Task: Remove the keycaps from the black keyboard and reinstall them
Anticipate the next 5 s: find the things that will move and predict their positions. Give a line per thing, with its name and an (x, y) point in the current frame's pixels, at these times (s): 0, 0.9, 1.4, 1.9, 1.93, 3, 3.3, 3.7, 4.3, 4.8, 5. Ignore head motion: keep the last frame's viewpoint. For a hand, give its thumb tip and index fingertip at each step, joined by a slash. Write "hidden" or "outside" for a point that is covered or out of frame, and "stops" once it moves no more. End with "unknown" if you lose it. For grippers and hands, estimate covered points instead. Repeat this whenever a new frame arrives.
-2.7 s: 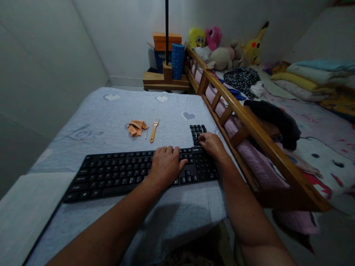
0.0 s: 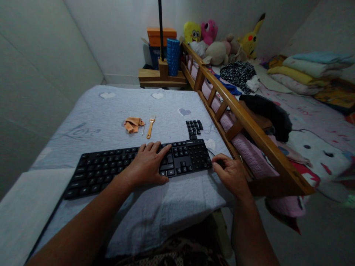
black-handled wire keycap puller: (221, 163) (216, 168) (217, 173) (217, 162) (217, 162) (214, 155) (215, 155) (216, 152) (210, 153) stops
left hand: (165, 178)/(170, 146) (165, 178)/(169, 146) (165, 178)/(170, 146) (165, 178)/(170, 146) (165, 178)/(170, 146) (196, 175)/(193, 144) (196, 175)/(193, 145) (200, 172)/(194, 147) (197, 160)/(198, 159) (196, 157)/(196, 155) (196, 158)/(196, 153)
right hand: (215, 163)/(212, 164) (211, 167)/(208, 169) (212, 170)/(207, 168) (213, 163)/(209, 164) (212, 163)/(209, 164) (208, 161)/(206, 162) (208, 161)/(207, 161) (208, 157)/(207, 157) (202, 156)/(201, 156) (203, 153)/(202, 153) (202, 153)/(200, 154)

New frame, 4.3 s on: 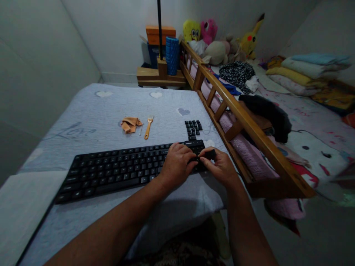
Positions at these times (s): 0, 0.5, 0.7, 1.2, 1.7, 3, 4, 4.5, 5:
black-handled wire keycap puller: (210, 154) (211, 152) (210, 152) (210, 153) (211, 151) (206, 132) (207, 132) (229, 143) (225, 164)
black keycap: hidden hidden hidden hidden (198, 157) (200, 137) stops
left hand: (197, 162)/(197, 160) (195, 158)/(195, 157) (195, 160)/(196, 155) (195, 161)/(196, 159) (196, 159)/(196, 157) (192, 159)/(191, 150) (191, 159)/(191, 151) (197, 168)/(189, 146) (198, 174)/(190, 146)
right hand: (202, 158)/(200, 157) (202, 154)/(201, 155) (202, 154)/(200, 155) (201, 154)/(200, 156) (202, 151)/(202, 154) (201, 136)/(200, 140) (200, 134)/(204, 138) (222, 139)/(216, 144) (216, 161)/(218, 163)

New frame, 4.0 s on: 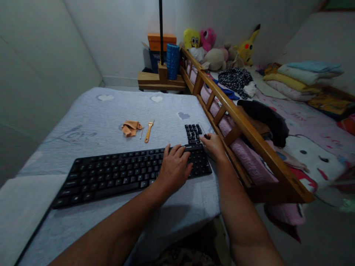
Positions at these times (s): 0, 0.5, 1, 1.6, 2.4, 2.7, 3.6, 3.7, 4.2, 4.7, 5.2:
black-handled wire keycap puller: (207, 136) (228, 147) (224, 168) (219, 174) (214, 177) (216, 174) (219, 171) (219, 171) (219, 172) (229, 165) (217, 172)
long black keycap: hidden hidden hidden hidden hidden hidden hidden hidden (209, 170) (214, 163) (205, 162)
left hand: (191, 163)/(191, 155) (197, 172)/(189, 150) (198, 178)/(190, 150) unknown
right hand: (200, 137)/(203, 142) (221, 143)/(215, 148) (215, 165)/(218, 167) (210, 170)/(213, 172) (207, 172)/(208, 176) (209, 169)/(210, 172) (211, 166)/(211, 172) (211, 166)/(211, 172) (212, 166)/(211, 172) (219, 160)/(218, 165) (208, 168)/(207, 171)

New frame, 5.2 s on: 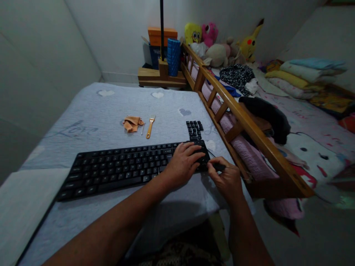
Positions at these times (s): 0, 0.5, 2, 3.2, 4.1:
black-handled wire keycap puller: (219, 167) (221, 168) (210, 130) stops
long black keycap: (206, 158) (206, 159) (204, 135) stops
left hand: (198, 163)/(204, 155) (198, 162)/(202, 160) (182, 147)/(187, 138) (168, 140)/(172, 137) (170, 142)/(174, 140)
right hand: (210, 163)/(209, 167) (212, 166)/(209, 167) (205, 135)/(205, 135) stops

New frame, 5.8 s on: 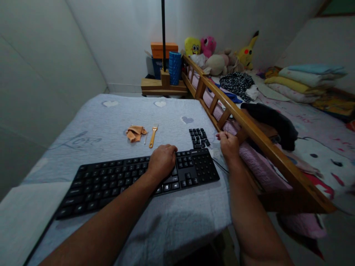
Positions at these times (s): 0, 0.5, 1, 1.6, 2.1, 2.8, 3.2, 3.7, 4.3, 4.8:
black-handled wire keycap puller: (223, 137) (201, 135) (191, 148) (189, 149) (188, 150) (188, 152) (189, 150) stops
right hand: (221, 133)/(215, 137) (201, 125)/(198, 133) (185, 149)/(185, 150) (183, 150)/(183, 151) (183, 150)/(179, 152) (179, 153)/(180, 155) (180, 153)/(181, 153) (182, 153)/(181, 154) (185, 150)/(184, 152) (184, 150)/(184, 152)

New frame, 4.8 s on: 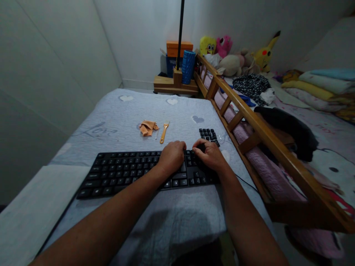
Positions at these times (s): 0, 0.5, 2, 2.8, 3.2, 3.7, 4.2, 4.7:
black-handled wire keycap puller: (201, 147) (200, 148) (194, 145) (197, 144) (194, 148) (196, 148) (200, 146) (199, 148)
right hand: (194, 149)/(193, 151) (191, 150)/(192, 151) (188, 151)/(188, 150) (189, 148)/(191, 148) (186, 151)/(188, 151) (187, 151)/(189, 151) (193, 150)/(193, 150) (191, 152)/(191, 151)

